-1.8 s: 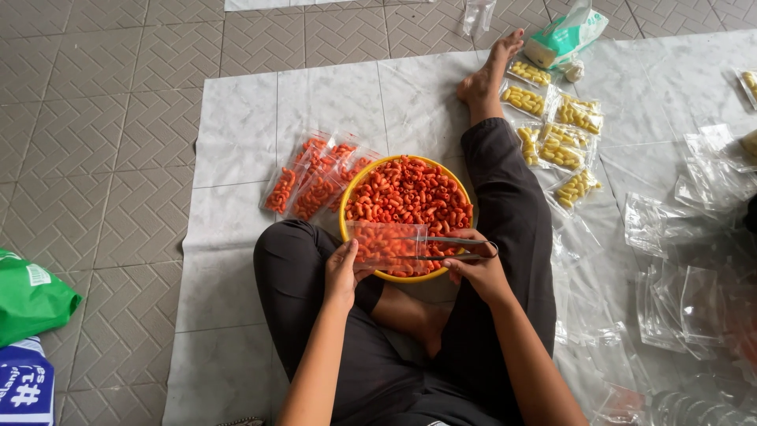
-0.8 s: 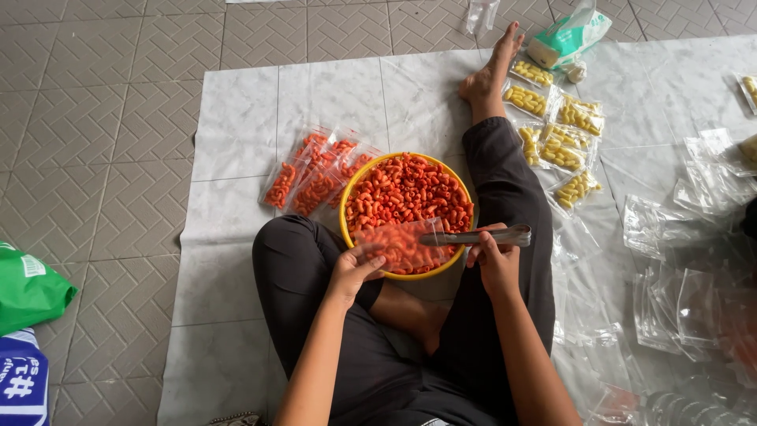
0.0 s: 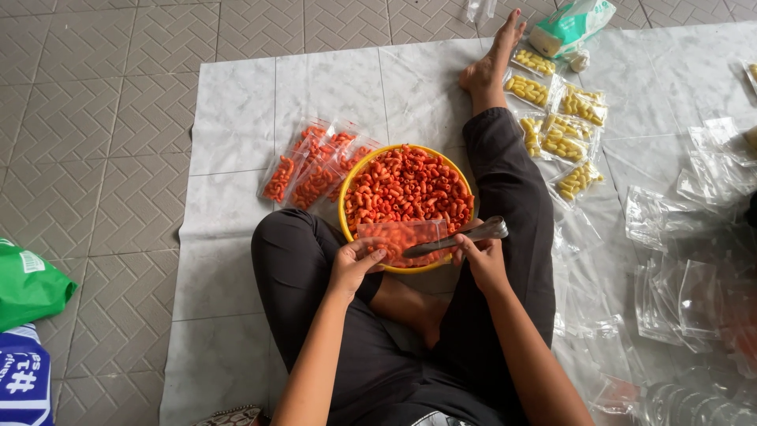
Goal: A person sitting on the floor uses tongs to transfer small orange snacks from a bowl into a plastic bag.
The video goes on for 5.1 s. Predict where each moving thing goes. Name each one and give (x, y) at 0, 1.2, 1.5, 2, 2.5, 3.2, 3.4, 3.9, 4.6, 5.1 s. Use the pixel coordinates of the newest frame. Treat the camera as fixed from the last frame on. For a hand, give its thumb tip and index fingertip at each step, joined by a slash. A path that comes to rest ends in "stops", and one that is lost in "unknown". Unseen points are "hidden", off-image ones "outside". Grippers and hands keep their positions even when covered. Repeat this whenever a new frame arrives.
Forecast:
metal tongs: (457, 239) (508, 198) (486, 199) (482, 202) (470, 210) (466, 212) (477, 208) (485, 209) (478, 212) (473, 214)
clear zip bag with orange snacks: (401, 243) (369, 220) (371, 220) (372, 224) (374, 223) (372, 222) (373, 221) (385, 228) (392, 236) (394, 237)
left hand: (385, 251)/(381, 240) (350, 237)/(348, 229) (351, 238)/(351, 230) (355, 240)/(353, 231) (355, 239)/(353, 230) (355, 239)/(352, 229) (355, 238)/(353, 229) (369, 241)/(364, 233) (380, 251)/(378, 242) (389, 253)/(386, 241)
right hand: (454, 235)/(453, 231) (515, 197)/(513, 193) (468, 205)/(488, 194) (464, 203)/(479, 199) (451, 215)/(465, 210) (451, 215)/(462, 213) (480, 202)/(478, 209) (502, 197)/(486, 201) (499, 196)/(487, 219) (487, 200)/(483, 219)

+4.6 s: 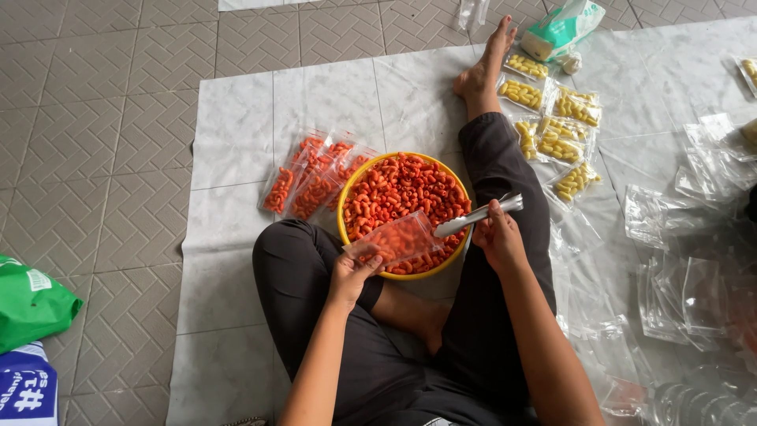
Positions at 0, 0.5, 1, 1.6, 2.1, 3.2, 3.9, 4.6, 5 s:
metal tongs: (478, 215) (472, 217) (436, 230) (446, 238) (451, 239) (454, 250) stops
clear zip bag with orange snacks: (393, 241) (394, 242) (390, 238) (394, 241) (389, 242) (395, 246) (405, 252) (410, 255) (415, 258)
left hand: (381, 256)/(378, 247) (390, 258)/(387, 246) (383, 252)/(379, 242) (383, 254)/(380, 244) (377, 250)/(373, 243) (378, 250)/(368, 254) (391, 262)/(389, 251) (397, 265)/(396, 254) (410, 280)/(409, 265)
right hand: (498, 199)/(487, 221) (486, 203)/(483, 221) (438, 225)/(444, 234) (469, 225)/(473, 263) (479, 235)/(471, 250) (473, 238)/(471, 250) (471, 238)/(464, 240) (472, 238)/(466, 231) (474, 236)/(466, 230)

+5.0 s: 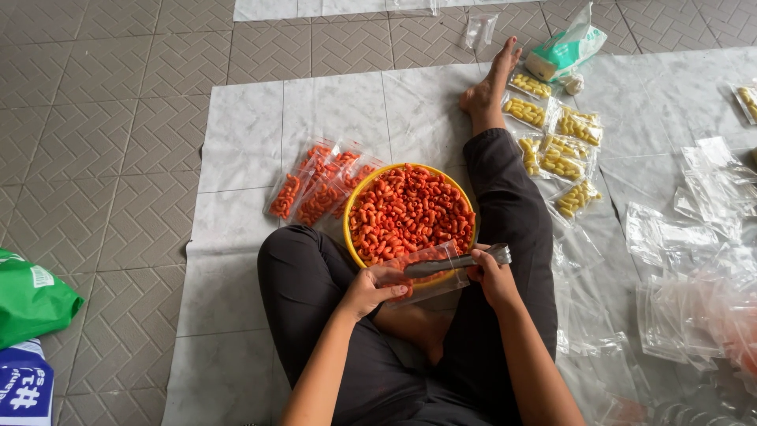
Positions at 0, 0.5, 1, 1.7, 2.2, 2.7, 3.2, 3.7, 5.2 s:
left hand: (411, 293)/(410, 278) (410, 292)/(407, 281) (407, 281)/(407, 278) (406, 282)/(404, 276) (400, 278)/(401, 273) (396, 268)/(396, 264) (402, 274)/(402, 267) stops

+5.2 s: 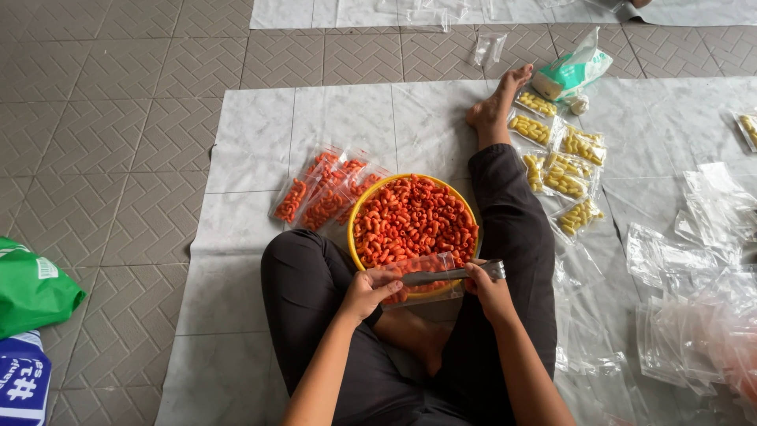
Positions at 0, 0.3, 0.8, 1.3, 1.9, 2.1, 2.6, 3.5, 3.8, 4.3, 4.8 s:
metal tongs: (453, 275) (458, 274) (451, 278) (452, 278) (457, 276) (465, 269) (482, 251) (476, 250) (480, 252) (451, 270) (451, 269)
clear zip bag with orange snacks: (413, 279) (411, 280) (407, 280) (409, 279) (417, 281) (416, 279) (385, 250) (385, 253) (386, 254) (406, 275) (403, 271)
left hand: (405, 286)/(403, 279) (398, 284)/(399, 278) (396, 279)/(398, 272) (400, 280)/(401, 274) (408, 288)/(408, 287) (406, 286)/(405, 284) (362, 252)/(363, 259) (363, 255)/(364, 262) (365, 256)/(366, 266) (396, 277)/(393, 270) (389, 273)/(387, 268)
right hand: (467, 264)/(463, 264) (473, 262)/(468, 266) (464, 268)/(463, 265) (468, 267)/(464, 265) (474, 263)/(470, 265) (484, 255)/(478, 267) (510, 246)/(500, 269) (495, 240)/(494, 266) (503, 244)/(499, 267) (465, 258)/(462, 260) (465, 258)/(462, 258)

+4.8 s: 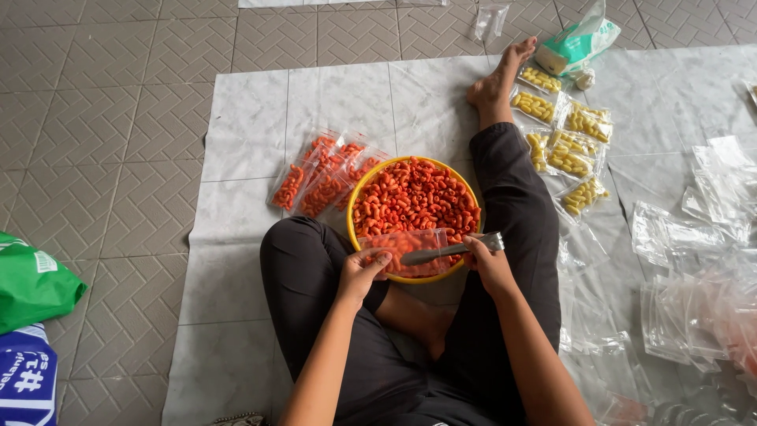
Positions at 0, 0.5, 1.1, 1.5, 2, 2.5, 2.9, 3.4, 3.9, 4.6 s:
metal tongs: (452, 250) (452, 250) (471, 221) (475, 223) (476, 229) (477, 232) (471, 242) (470, 247) (452, 248) (449, 252)
clear zip bag with orange snacks: (403, 253) (400, 256) (384, 238) (383, 236) (386, 237) (384, 243) (386, 252) (391, 260) stops
left hand: (389, 255)/(388, 250) (393, 260)/(386, 251) (374, 247)/(368, 243) (373, 245)/(368, 242) (375, 246)/(370, 241) (377, 253)/(373, 249) (380, 255)/(377, 251) (385, 263)/(382, 256) (386, 258)/(383, 250) (386, 256)/(382, 249)
right hand: (466, 239)/(464, 238) (466, 239)/(465, 243) (465, 220)/(481, 235) (488, 216)/(493, 243) (499, 219)/(495, 242) (498, 218)/(496, 242) (487, 227)/(491, 248) (480, 230)/(486, 248) (465, 236)/(463, 234) (461, 238)/(461, 244)

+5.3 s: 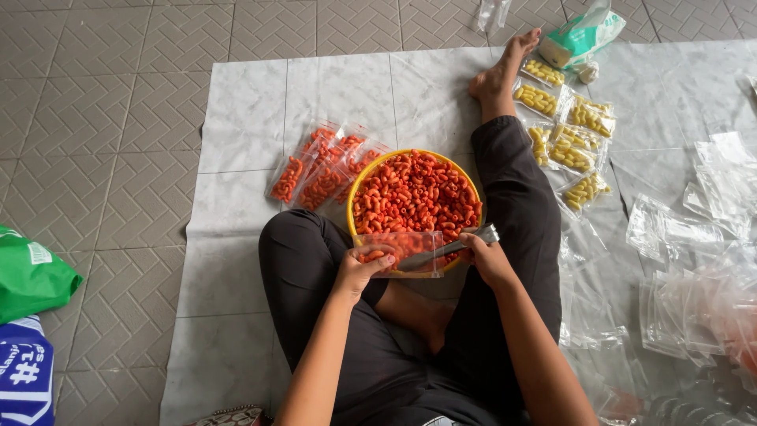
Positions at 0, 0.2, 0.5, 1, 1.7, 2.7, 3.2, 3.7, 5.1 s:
metal tongs: (448, 248) (464, 233) (482, 221) (458, 232) (461, 226) (476, 229) (452, 247) (456, 244) (467, 225)
clear zip bag with orange snacks: (399, 253) (389, 241) (373, 231) (372, 228) (374, 227) (386, 238) (395, 253) (397, 252) (367, 234)
left hand: (395, 256)/(391, 246) (385, 246)/(381, 239) (364, 235)/(362, 231) (359, 238)/(358, 230) (359, 237)/(358, 229) (372, 240)/(370, 237) (396, 251)/(393, 244) (392, 250)/(390, 243) (342, 235)/(347, 232)
right hand: (461, 234)/(459, 238) (486, 222)/(478, 233) (481, 224)/(493, 241) (446, 240)/(467, 239) (450, 229)/(469, 238) (501, 219)/(493, 240) (466, 235)/(463, 238) (472, 232)/(466, 227) (465, 221)/(478, 241)

